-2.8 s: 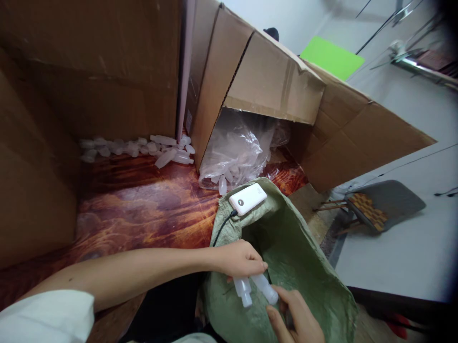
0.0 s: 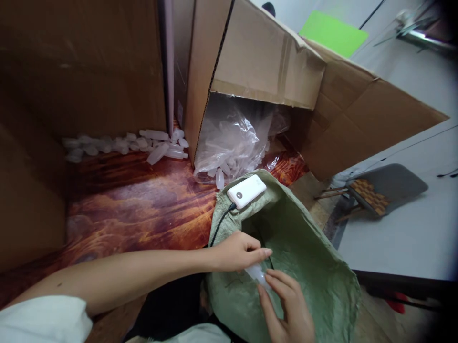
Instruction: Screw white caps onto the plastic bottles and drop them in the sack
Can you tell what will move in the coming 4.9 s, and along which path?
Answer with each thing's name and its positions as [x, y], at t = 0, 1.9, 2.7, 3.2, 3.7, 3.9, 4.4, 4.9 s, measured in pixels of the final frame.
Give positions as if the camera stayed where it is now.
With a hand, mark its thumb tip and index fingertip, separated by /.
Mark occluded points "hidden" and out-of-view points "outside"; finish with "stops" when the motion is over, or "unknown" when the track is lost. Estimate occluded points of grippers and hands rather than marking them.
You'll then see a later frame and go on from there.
translucent plastic bottle: hidden hidden hidden hidden [172, 195] [167, 210] [172, 214] [176, 227]
left hand: [272, 254]/[251, 264] [251, 212]/[252, 240] [180, 150]/[175, 148] [174, 155]/[169, 147] [166, 198]/[167, 193] [155, 218]/[164, 203] [159, 214]/[169, 206] [171, 225]/[183, 208]
right hand: [265, 290]/[265, 278] [277, 271]/[291, 251] unknown

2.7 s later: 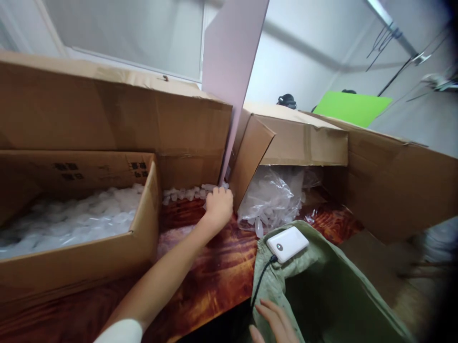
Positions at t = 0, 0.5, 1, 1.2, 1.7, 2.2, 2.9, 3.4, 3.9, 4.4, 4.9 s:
translucent plastic bottle: hidden hidden [221, 237] [217, 250] [221, 254] [226, 267] outside outside outside outside outside
translucent plastic bottle: hidden hidden hidden hidden [220, 244] [220, 240] [231, 246] stops
white bottle cap: hidden hidden hidden hidden hidden [257, 284] outside outside outside outside outside
left hand: [232, 201]/[228, 199] [225, 203]/[222, 197] [217, 239]/[218, 234] [208, 256]/[216, 243] [212, 252]/[219, 247] [223, 264]/[232, 250] outside outside outside outside outside

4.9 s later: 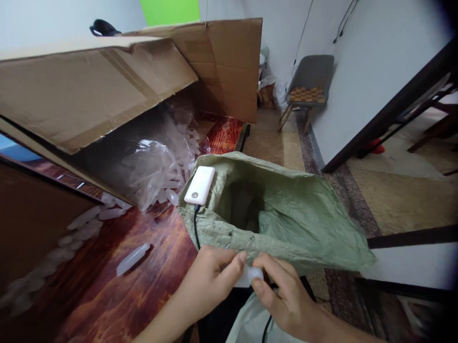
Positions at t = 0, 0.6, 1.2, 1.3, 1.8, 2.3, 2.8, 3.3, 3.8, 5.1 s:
translucent plastic bottle: [245, 275] [347, 152] hidden hidden hidden hidden hidden hidden hidden hidden
translucent plastic bottle: [132, 259] [132, 259] [132, 259] [132, 259] [134, 273] [127, 278] [124, 276] [207, 253] [252, 249] [270, 217]
white bottle cap: [257, 275] [346, 182] hidden hidden hidden hidden hidden hidden hidden hidden
white bottle cap: hidden hidden hidden hidden hidden hidden [141, 257] [221, 247] [264, 246] [277, 219]
left hand: [247, 253]/[224, 279] [229, 237]/[232, 224] [176, 217]/[181, 211] [161, 230]/[158, 220] [139, 275]/[137, 273] [138, 272]/[135, 275] [111, 275]/[137, 263] [202, 233]/[198, 260] [246, 229]/[243, 252] [237, 225]/[242, 218]
right hand: [254, 276]/[257, 286] [296, 201]/[308, 185] [248, 276]/[253, 290] [235, 278]/[240, 291] [88, 255]/[89, 247] [91, 242]/[88, 242] [139, 265]/[135, 258] [214, 261]/[210, 251] [258, 259]/[255, 243] [268, 218]/[272, 221]

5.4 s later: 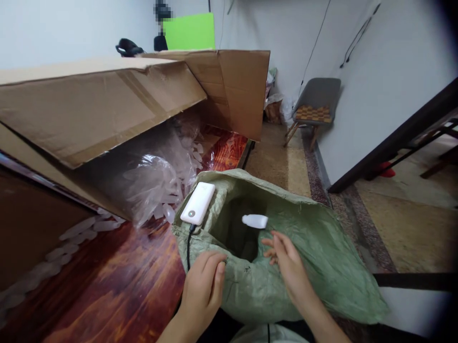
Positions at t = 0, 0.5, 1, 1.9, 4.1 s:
translucent plastic bottle: hidden hidden hidden [90, 273] [250, 291]
left hand: [219, 266]/[228, 260] [159, 268]/[168, 264] [56, 290]/[40, 293] [92, 285]/[90, 276] [249, 272]/[231, 287]
right hand: [276, 237]/[272, 234] [279, 256]/[275, 258] [141, 275]/[138, 278] [37, 268]/[60, 265] [270, 318]/[257, 274]

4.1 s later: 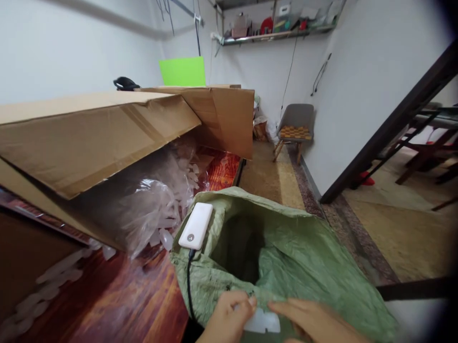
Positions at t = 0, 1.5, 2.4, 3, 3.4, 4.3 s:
translucent plastic bottle: [259, 321] [251, 247] hidden hidden hidden hidden
bunch of translucent plastic bottles: hidden hidden hidden hidden [55, 327] outside
white bottle cap: [274, 323] [256, 261] hidden hidden hidden hidden
left hand: [256, 297]/[238, 319] [232, 282]/[244, 285] [236, 299]/[242, 292] [81, 337]/[94, 321] [50, 342]/[73, 324] outside
right hand: outside/[264, 300] [257, 259]/[254, 263] [240, 303]/[240, 305] [72, 289]/[70, 270] [65, 323]/[62, 323] [100, 276]/[92, 270]

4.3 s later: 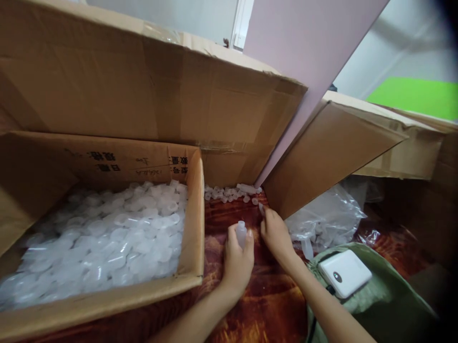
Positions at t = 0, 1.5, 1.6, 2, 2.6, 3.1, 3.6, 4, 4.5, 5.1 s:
bunch of translucent plastic bottles: [241, 234] hidden hidden [249, 235] [250, 236] [249, 234] [237, 230] [228, 219] [233, 220] [261, 241]
translucent plastic bottle: hidden hidden hidden hidden hidden [255, 210] [255, 210] [249, 211] [256, 221] [305, 277]
right hand: [266, 218]/[261, 207] [251, 178]/[256, 179] [251, 178]/[256, 179] [247, 178]/[250, 176] [249, 197]/[252, 192] [252, 210]/[254, 206] [258, 215]/[254, 222] [245, 211]/[244, 213] [246, 223]/[246, 226] [264, 288]/[262, 276]

